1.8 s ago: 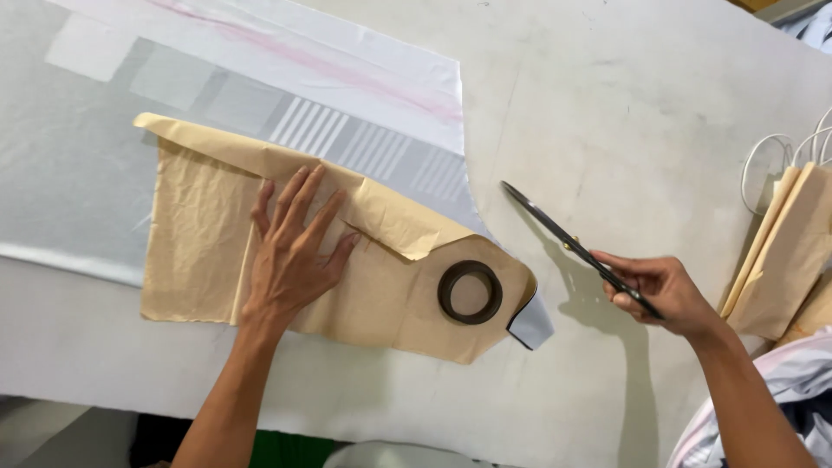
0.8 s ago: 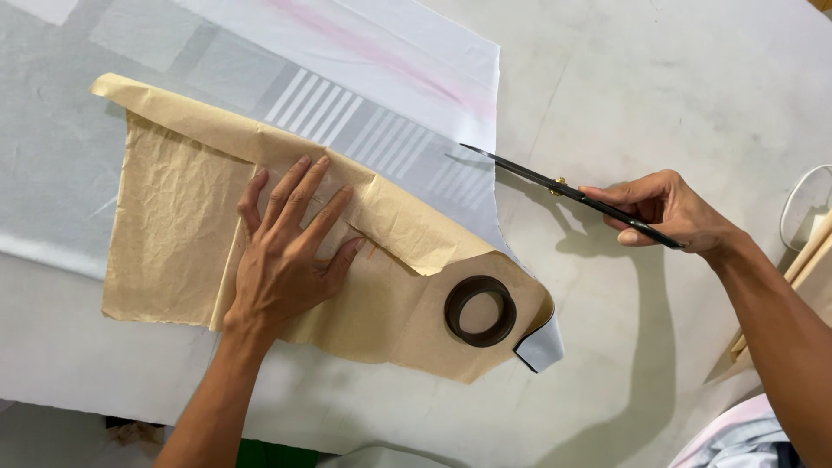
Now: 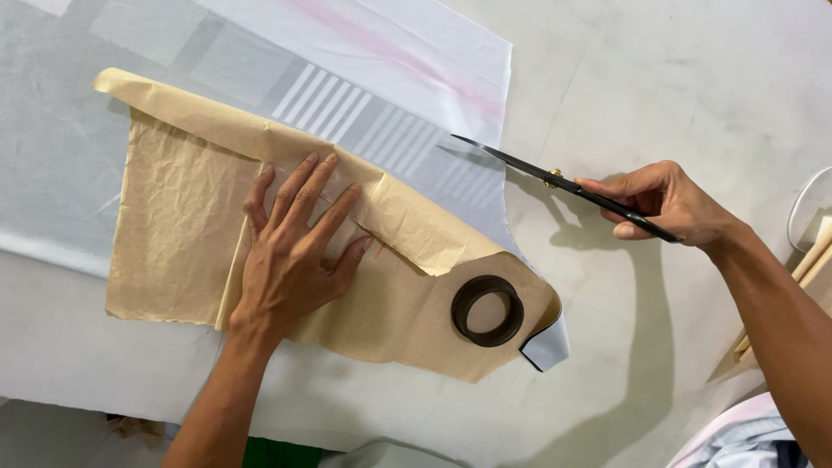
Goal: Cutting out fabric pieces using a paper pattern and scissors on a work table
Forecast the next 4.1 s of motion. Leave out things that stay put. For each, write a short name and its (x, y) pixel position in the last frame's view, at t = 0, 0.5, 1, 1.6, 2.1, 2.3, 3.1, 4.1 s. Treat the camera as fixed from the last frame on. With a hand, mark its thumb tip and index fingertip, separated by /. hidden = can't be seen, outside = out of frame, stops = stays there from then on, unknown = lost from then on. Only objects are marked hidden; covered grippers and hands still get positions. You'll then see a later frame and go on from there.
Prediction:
black tailor's scissors: (568, 186) (557, 181) (529, 168) (508, 158) (485, 146) (487, 145) (445, 125) (404, 104)
left hand: (369, 231)/(356, 194) (368, 230)/(356, 191) (367, 229)/(356, 191) (365, 229)/(354, 191) (361, 227)/(351, 192) (361, 228)/(351, 190) (358, 228)/(347, 189) (352, 226)/(343, 187)
right hand: (615, 235)/(582, 185) (600, 230)/(570, 180) (577, 223)/(550, 171) (556, 213)/(528, 160) (532, 204)/(505, 149) (532, 201)/(505, 149) (495, 182)/(471, 131) (454, 167)/(430, 111)

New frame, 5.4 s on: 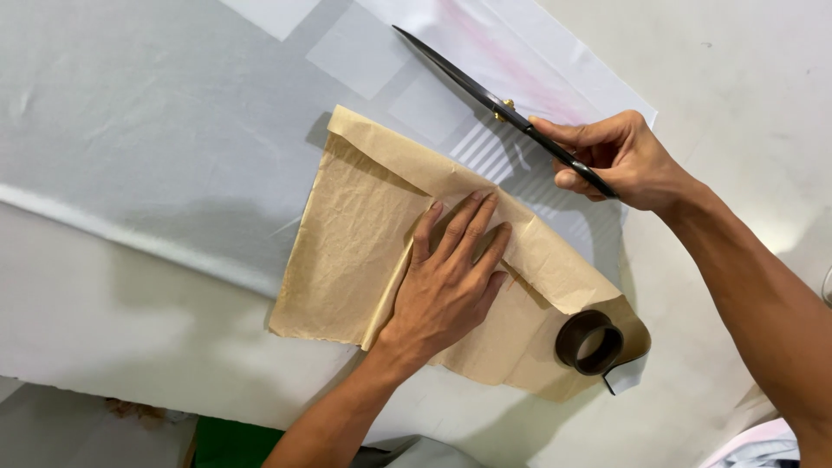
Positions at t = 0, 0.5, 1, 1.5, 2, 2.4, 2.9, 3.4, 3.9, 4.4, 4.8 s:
black tailor's scissors: (511, 116) (483, 89) (466, 74) (444, 58) (423, 41) (397, 23) (372, 1) outside outside outside outside
left hand: (500, 266)/(504, 227) (498, 265)/(501, 227) (497, 263)/(499, 227) (497, 263)/(498, 226) (494, 259)/(496, 227) (489, 257)/(496, 228) (485, 258)/(497, 228) (486, 260)/(497, 229) (479, 262)/(494, 232) stops
right hand: (558, 182)/(533, 123) (533, 162)/(509, 101) (517, 144)/(490, 84) (494, 129)/(468, 70) (475, 112)/(446, 54) (452, 100)/(423, 36) (426, 77)/(395, 19) (397, 49)/outside (378, 30)/outside (355, 4)/outside outside

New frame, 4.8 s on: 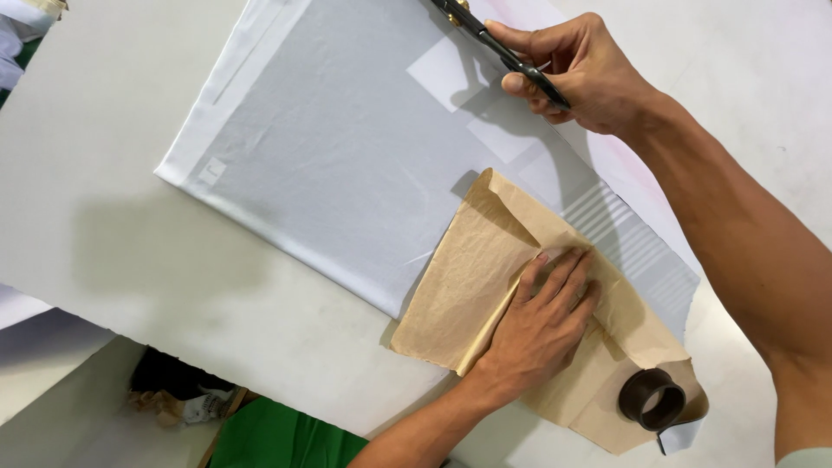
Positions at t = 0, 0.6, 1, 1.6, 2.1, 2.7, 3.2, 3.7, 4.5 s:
black tailor's scissors: (468, 21) (457, 5) (457, 1) (804, 410) outside outside outside (483, 436) (143, 373)
long white fabric strip with pink streak: (533, 13) (533, 13) (533, 13) (565, 85) outside outside hidden hidden hidden
left hand: (569, 316)/(591, 286) (579, 313)/(588, 288) (582, 318)/(592, 291) (603, 152)/(610, 135) outside outside (85, 164)/(79, 166) (99, 165)/(90, 186) (152, 112)/outside
right hand: (500, 86)/(480, 33) (473, 53)/outside (463, 50)/outside (777, 457)/(806, 420) outside outside outside outside/(493, 434) (86, 462)/(161, 364)

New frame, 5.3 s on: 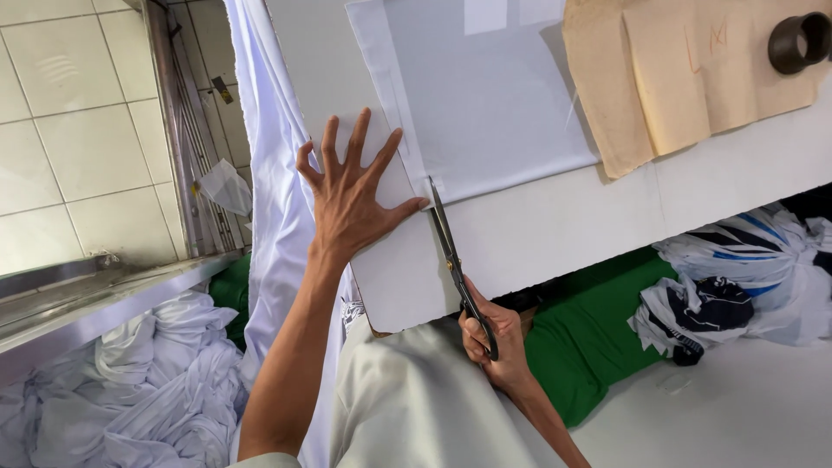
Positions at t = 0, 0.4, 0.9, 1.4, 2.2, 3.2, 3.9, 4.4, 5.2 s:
black tailor's scissors: (458, 270) (455, 270) (450, 250) (447, 228) (438, 192) (424, 148) (416, 117) (413, 97) (407, 80)
right hand: (465, 323)/(463, 277) (463, 318)/(460, 279) (465, 297)/(461, 258) (456, 282)/(457, 239) (455, 237)/(446, 206) (437, 194)/(434, 167) (422, 164)/(424, 136) (420, 143)/(423, 117) (420, 120)/(419, 96)

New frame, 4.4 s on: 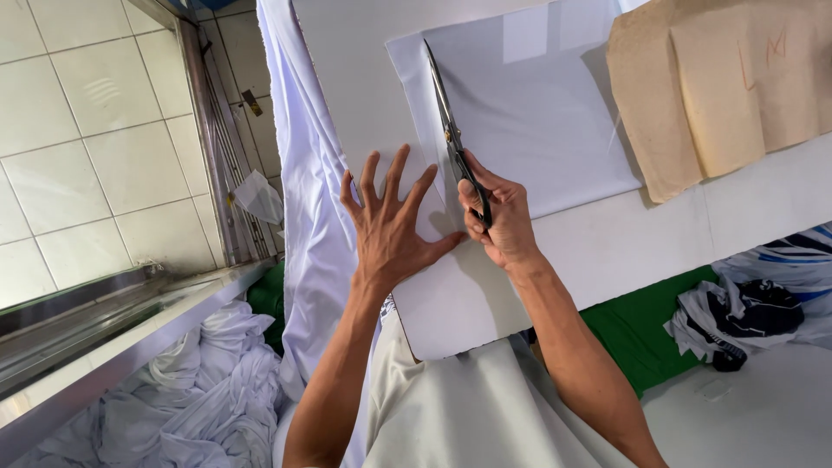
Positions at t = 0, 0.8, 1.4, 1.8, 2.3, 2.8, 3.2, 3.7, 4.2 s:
black tailor's scissors: (452, 135) (446, 119) (493, 170) (703, 226) outside outside outside outside outside
short white fabric strip: (422, 124) (422, 124) (396, 157) (403, 245) (413, 274) stops
left hand: (463, 232)/(433, 170) (463, 235)/(432, 173) (405, 221)/(401, 228) (506, 284)/(498, 295) (724, 295)/(702, 303) (718, 294)/(694, 302) (714, 299)/(693, 300) (730, 292)/(705, 295) (759, 252)/(743, 280)
right hand: (461, 182)/(462, 153) (460, 160)/(458, 132) (487, 246)/(504, 185) (672, 278)/(701, 237) outside outside outside outside outside

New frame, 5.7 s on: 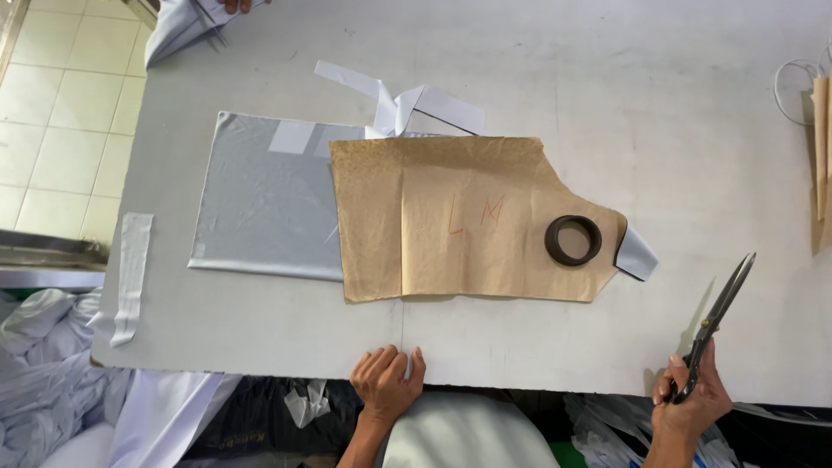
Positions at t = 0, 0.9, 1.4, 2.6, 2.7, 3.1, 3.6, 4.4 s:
black tailor's scissors: (707, 328) (706, 327) (697, 326) (750, 214) (749, 230) stops
brown paper pattern: (468, 221) (468, 221) (468, 221) (468, 221) (468, 221) (468, 221) (468, 221) (626, 128)
dark ring weight: (572, 241) (572, 241) (572, 241) (572, 241) (572, 241) (575, 239) (661, 184) hidden
left hand: (416, 346)/(400, 380) (413, 341)/(402, 376) (413, 343)/(399, 377) (445, 318)/(443, 332) (476, 295)/(478, 301) (536, 283)/(515, 246) (544, 316)/(537, 283) (373, 324)/(361, 314)
right hand: (675, 354)/(710, 337) (679, 355)/(711, 339) (673, 351)/(700, 332) (725, 252)/(729, 227) (652, 251)/(661, 228) (563, 264)/(579, 212) (643, 199)/(676, 161) (731, 86)/(725, 88)

